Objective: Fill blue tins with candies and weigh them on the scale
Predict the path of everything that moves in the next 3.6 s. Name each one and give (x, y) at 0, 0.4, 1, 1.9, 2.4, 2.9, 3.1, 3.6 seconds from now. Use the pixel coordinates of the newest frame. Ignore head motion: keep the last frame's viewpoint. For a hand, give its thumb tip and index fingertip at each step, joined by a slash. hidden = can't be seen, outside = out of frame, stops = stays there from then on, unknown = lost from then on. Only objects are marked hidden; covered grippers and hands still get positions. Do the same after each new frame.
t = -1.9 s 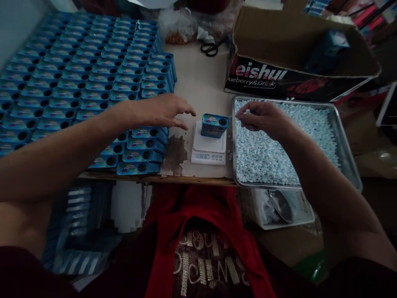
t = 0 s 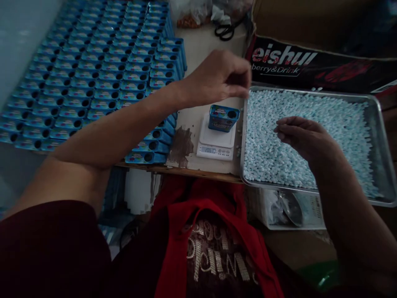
blue candy tin: (223, 118) (223, 118) (258, 123) (220, 121) (218, 125) (232, 115) (242, 117) (241, 118)
left hand: (250, 99)/(247, 96) (222, 124)/(230, 79) (254, 126)/(261, 120) (220, 135)/(217, 102) (215, 108)/(202, 74) (230, 123)/(234, 111) (235, 119)/(247, 111) (230, 119)/(248, 114)
right hand: (274, 127)/(278, 124) (282, 128)/(284, 124) (269, 114)/(261, 123) (279, 121)/(277, 115) (261, 125)/(266, 113) (251, 113)/(246, 118) (261, 117)/(252, 117) (253, 110)/(252, 114)

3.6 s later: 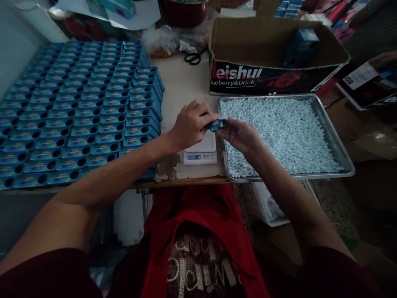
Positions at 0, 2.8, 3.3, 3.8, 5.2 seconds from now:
pair of blue candy tins: (303, 45) hidden (305, 37) (293, 45) (250, 108)

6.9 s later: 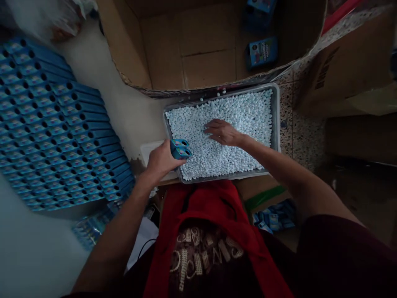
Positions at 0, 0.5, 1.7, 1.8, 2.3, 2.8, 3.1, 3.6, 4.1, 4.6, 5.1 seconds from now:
pair of blue candy tins: (181, 149) (191, 162) (200, 150) (194, 146) (193, 138) (194, 123) (204, 122) (201, 139) (201, 141) (189, 136) (188, 141)
left hand: (183, 162)/(172, 148) (192, 167)/(185, 158) (198, 153)/(197, 140) (196, 152)/(195, 138) (192, 145)/(188, 129) (187, 133)/(187, 121) (200, 131)/(198, 120) (204, 146)/(198, 131) (205, 145)/(199, 131) (199, 148)/(186, 130) (189, 149)/(182, 134)
right hand: (208, 136)/(202, 132) (227, 126)/(230, 110) (233, 135)/(211, 129) (232, 135)/(210, 130) (218, 142)/(206, 141) (214, 107)/(213, 102) (213, 111)/(207, 114) (241, 122)/(231, 128) (235, 126)/(218, 135) (208, 164)/(212, 149) (209, 119)/(210, 121)

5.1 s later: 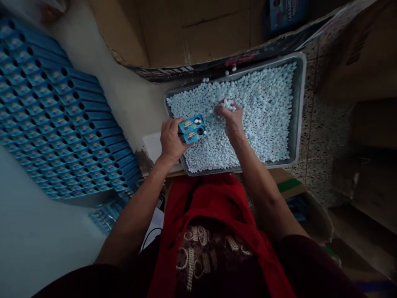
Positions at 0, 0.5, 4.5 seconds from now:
pair of blue candy tins: (192, 129) (197, 131) (125, 101)
left hand: (194, 138)/(185, 121) (201, 137)/(195, 124) (165, 136)/(154, 123)
right hand: (216, 103)/(217, 105) (228, 113)/(210, 130) (162, 129)/(165, 110)

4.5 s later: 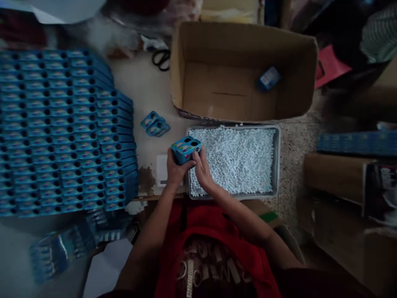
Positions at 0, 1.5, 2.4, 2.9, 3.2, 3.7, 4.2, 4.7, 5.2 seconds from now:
blue candy tin: (188, 152) (217, 154) (211, 164) (213, 163) (215, 161) (216, 163) (218, 161) (212, 161) (201, 161)
blue candy tin: (183, 147) (216, 146) (210, 156) (213, 157) (214, 153) (215, 155) (217, 153) (210, 153) (198, 153)
left hand: (197, 162)/(181, 149) (218, 159)/(214, 147) (213, 167)/(215, 153) (209, 161)/(213, 155) (213, 163)/(216, 151) (218, 166)/(219, 151) (216, 163)/(220, 149) (215, 164)/(209, 147) (203, 165)/(198, 149)
right hand: (194, 156)/(193, 141) (236, 138)/(223, 140) (240, 164)/(227, 162) (225, 161)/(229, 152) (235, 147)/(226, 149) (264, 152)/(254, 151) (260, 150)/(242, 154) (230, 163)/(229, 159) (218, 148)/(223, 147)

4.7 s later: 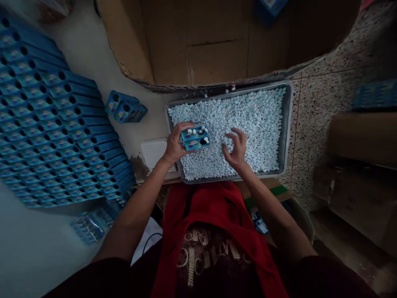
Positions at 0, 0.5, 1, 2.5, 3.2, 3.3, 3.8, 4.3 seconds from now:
blue candy tin: (197, 142) (186, 143) (194, 145) (192, 155) (149, 149) (145, 144) (154, 151) (149, 161)
blue candy tin: (194, 133) (182, 134) (191, 136) (191, 146) (147, 137) (142, 133) (146, 123) (146, 123)
left hand: (199, 146)/(190, 126) (190, 148)/(179, 130) (197, 149)/(188, 131) (188, 153)/(192, 140) (162, 155)/(147, 132) (154, 152)/(139, 128) (144, 153)/(134, 134) (147, 185)/(146, 182)
right hand: (219, 143)/(220, 137) (207, 125)/(214, 123) (211, 132)/(204, 144) (220, 118)/(215, 131) (170, 148)/(164, 136) (164, 142)/(160, 131) (169, 153)/(165, 145) (193, 156)/(198, 151)

